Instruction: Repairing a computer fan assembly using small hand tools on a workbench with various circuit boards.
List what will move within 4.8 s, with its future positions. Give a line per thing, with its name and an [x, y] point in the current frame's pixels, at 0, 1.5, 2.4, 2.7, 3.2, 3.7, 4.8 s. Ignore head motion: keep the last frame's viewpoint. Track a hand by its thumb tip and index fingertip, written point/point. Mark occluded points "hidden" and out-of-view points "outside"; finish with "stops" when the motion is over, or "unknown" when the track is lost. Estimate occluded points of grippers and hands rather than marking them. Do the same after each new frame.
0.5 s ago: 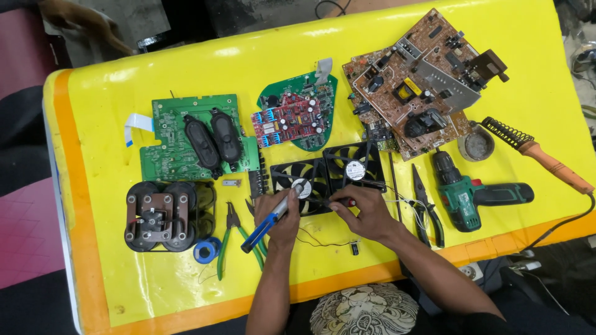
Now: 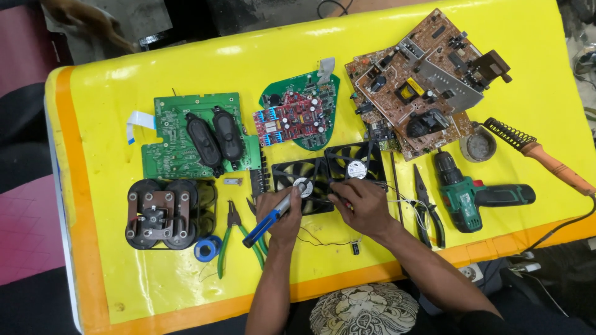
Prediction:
blue utility knife: [268, 221] [298, 223] [297, 224] [299, 222] [296, 220] [300, 222] [294, 220]
metal tweezers: [335, 195] [391, 198] [406, 181] [401, 184] [393, 186] [389, 193] [384, 175]
thin white wire: [399, 196] [367, 212] stops
left hand: [296, 187]/[296, 190] [324, 196]/[315, 195] stops
right hand: [330, 193]/[331, 187] [382, 193]/[384, 194] [401, 177]/[399, 173] [403, 177]/[396, 181] [402, 183]/[398, 185] [383, 190]/[384, 190] [375, 170]/[373, 165]

